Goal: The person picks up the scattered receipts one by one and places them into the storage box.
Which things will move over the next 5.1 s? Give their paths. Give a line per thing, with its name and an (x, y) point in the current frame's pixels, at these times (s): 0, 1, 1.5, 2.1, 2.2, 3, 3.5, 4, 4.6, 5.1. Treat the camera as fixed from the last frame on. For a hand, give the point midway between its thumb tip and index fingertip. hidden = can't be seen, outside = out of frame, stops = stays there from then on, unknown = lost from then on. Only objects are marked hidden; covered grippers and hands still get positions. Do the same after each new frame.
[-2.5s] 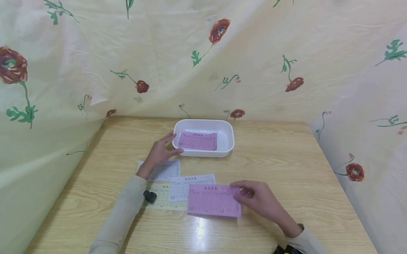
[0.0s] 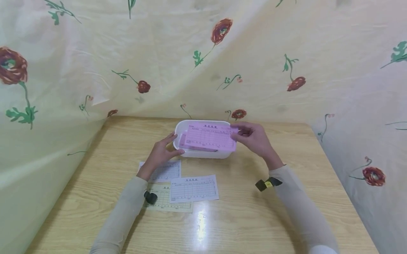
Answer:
pink receipt: (211, 138) (202, 134) (198, 139) (198, 139) stops
right hand: (237, 131) (224, 127) (217, 131) (217, 131) (217, 131) (227, 127) (229, 139) (231, 154) (226, 167) (222, 174)

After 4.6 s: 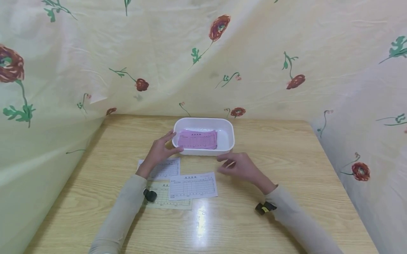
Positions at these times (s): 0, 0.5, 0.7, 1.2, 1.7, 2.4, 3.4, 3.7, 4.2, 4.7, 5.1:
white receipt: (193, 186) (193, 186) (193, 186) (193, 186) (193, 186) (193, 186) (197, 177) (199, 175) (200, 172) (200, 166) (201, 158)
right hand: (224, 165) (220, 173) (220, 174) (218, 177) (216, 178) (215, 176) (221, 168) (222, 167) (226, 164) (227, 159) (229, 151)

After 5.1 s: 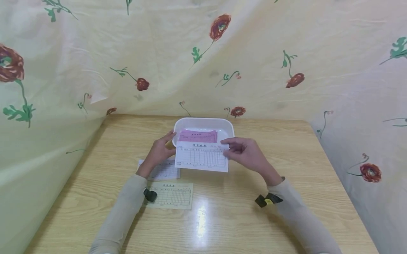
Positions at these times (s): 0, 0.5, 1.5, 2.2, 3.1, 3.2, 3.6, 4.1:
white receipt: (202, 157) (205, 144) (207, 126) (200, 130) (198, 134) (198, 135) stops
right hand: (230, 150) (233, 138) (231, 120) (221, 122) (217, 127) (217, 127) (220, 122) (222, 128)

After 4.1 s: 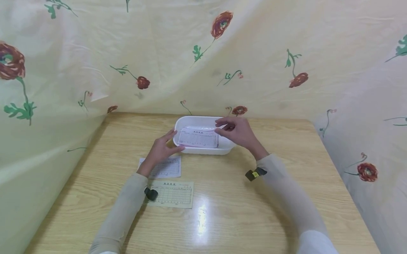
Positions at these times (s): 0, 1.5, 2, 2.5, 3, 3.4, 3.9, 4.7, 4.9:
yellow receipt: (170, 194) (170, 194) (170, 194) (170, 194) (170, 194) (170, 194) (174, 193) (176, 191) (177, 190)
right hand: (222, 127) (203, 172) (199, 179) (198, 183) (197, 186) (196, 186) (198, 183) stops

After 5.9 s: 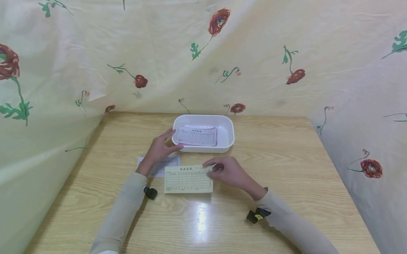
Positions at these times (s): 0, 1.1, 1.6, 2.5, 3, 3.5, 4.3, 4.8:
yellow receipt: (188, 179) (196, 157) (201, 142) (205, 130) (205, 127) (203, 128) (198, 135) (197, 137)
right hand: (212, 172) (224, 151) (229, 137) (232, 124) (230, 120) (225, 122) (218, 128) (218, 126)

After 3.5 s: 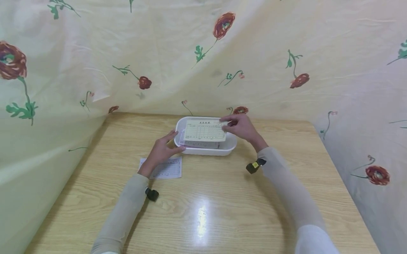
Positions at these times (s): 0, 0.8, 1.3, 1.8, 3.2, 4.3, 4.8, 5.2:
yellow receipt: (205, 131) (201, 137) stops
right hand: (228, 125) (221, 131) (221, 129) (223, 128) (208, 146) (192, 161) (189, 162) (187, 162)

